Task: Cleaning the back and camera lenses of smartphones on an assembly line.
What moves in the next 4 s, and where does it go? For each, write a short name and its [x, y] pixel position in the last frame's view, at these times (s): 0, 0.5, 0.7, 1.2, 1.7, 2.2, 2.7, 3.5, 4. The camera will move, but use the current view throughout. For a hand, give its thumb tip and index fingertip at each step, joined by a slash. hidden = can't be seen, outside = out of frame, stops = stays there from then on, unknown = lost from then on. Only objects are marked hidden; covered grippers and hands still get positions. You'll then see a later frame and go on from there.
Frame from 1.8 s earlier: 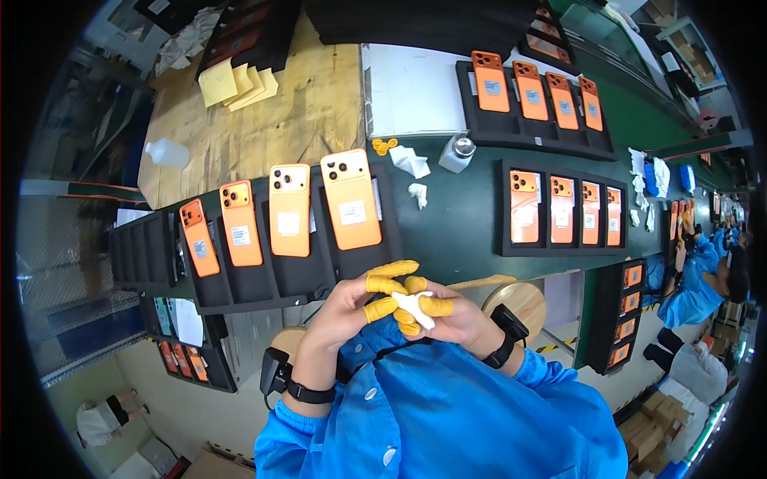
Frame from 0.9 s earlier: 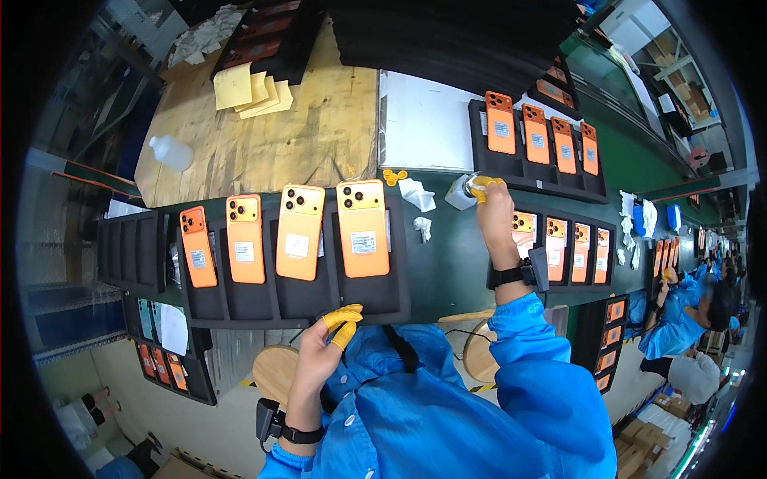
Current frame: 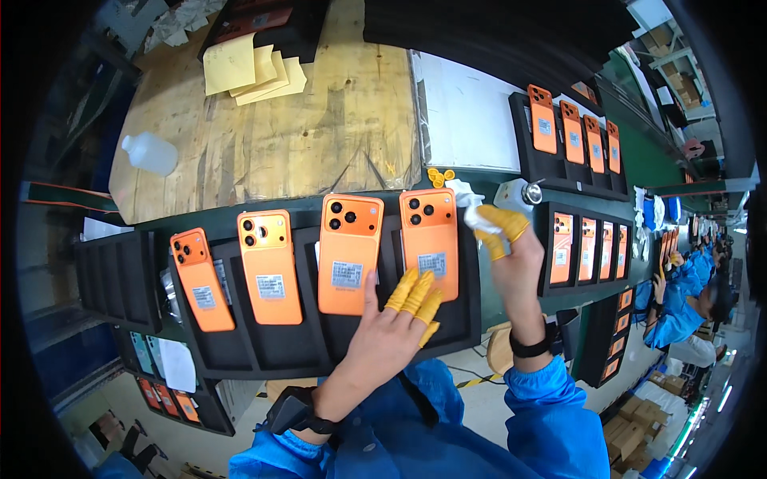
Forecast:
white cleaning wipe: [478, 219] [418, 218] [431, 218] [416, 197] [527, 278] [593, 224] [580, 190] [611, 183] [623, 186]
black tray of four orange phones: [572, 144] [572, 144] [572, 144] [572, 144] [572, 144] [572, 144] [566, 154] [605, 160] [624, 157]
left hand: [432, 327]/[432, 296] [439, 306]/[435, 291] [441, 308]/[435, 295] [427, 298]/[420, 292] [414, 254]/[412, 237] [523, 139]/[514, 127] [465, 126]/[456, 125] [549, 153]/[538, 148] [586, 156]/[578, 152]
right hand: [485, 231]/[490, 210] [437, 228]/[426, 210] [446, 232]/[438, 208] [438, 226]/[436, 204] [527, 274]/[527, 267] [591, 225]/[591, 217] [581, 188]/[579, 183] [611, 181]/[611, 177] [623, 186]/[622, 181]

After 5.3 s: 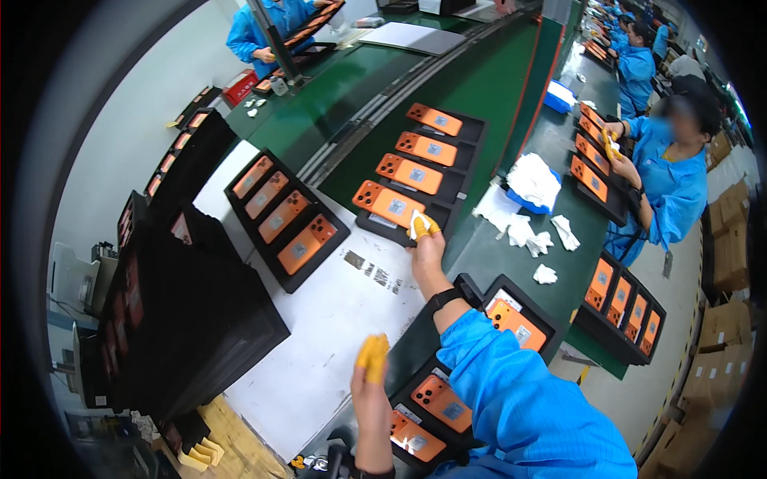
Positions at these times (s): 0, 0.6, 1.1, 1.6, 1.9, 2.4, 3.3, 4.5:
white cleaning wipe: [418, 224] [403, 189] [395, 387] outside outside outside outside outside
black tray of four orange phones: [419, 174] [416, 162] [384, 260] stops
left hand: [372, 359]/[371, 340] [383, 477]/[375, 460] outside outside outside stops
right hand: [417, 226]/[419, 215] [410, 193]/[405, 185] [393, 394]/[387, 377] outside outside outside outside outside

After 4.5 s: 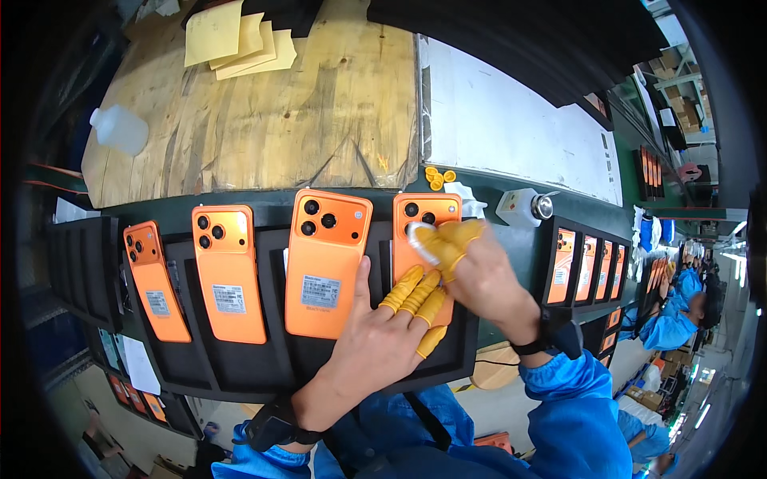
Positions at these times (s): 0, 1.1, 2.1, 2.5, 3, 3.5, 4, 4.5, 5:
white cleaning wipe: [421, 239] [442, 234] [356, 196] [343, 196] [322, 205] [342, 235] [339, 211] [344, 211] [369, 206]
left hand: [436, 327]/[426, 303] [434, 326]/[424, 301] [350, 339]/[357, 304] [355, 337]/[360, 305] [361, 350]/[353, 310] [358, 348]/[348, 312] [353, 350]/[348, 317] [351, 343]/[345, 311] [352, 341]/[347, 313]
right hand: [446, 260]/[433, 231] [456, 259]/[437, 228] [383, 216]/[376, 194] [358, 224]/[337, 200] [349, 235]/[332, 204] [349, 257]/[333, 227] [353, 241]/[340, 211] [359, 239]/[351, 212] [363, 222]/[354, 201]

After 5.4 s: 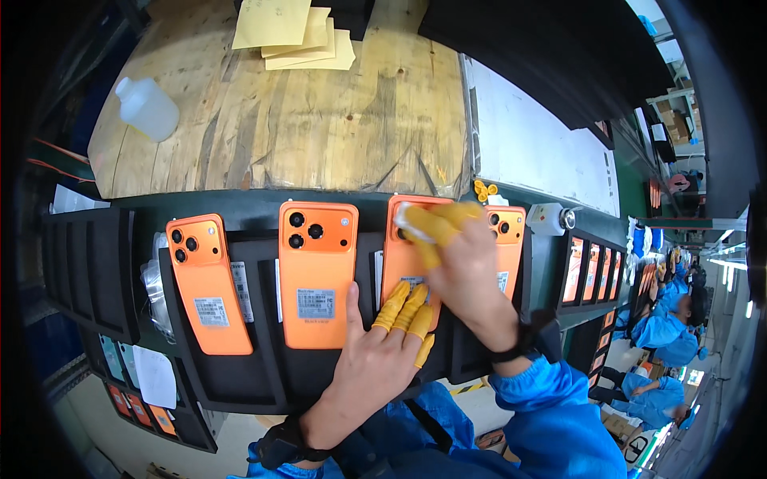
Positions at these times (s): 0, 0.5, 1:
white cleaning wipe: [407, 220] [449, 235] [399, 244]
right hand: [422, 226]/[417, 206] [450, 258]/[456, 242] [422, 268]/[404, 236]

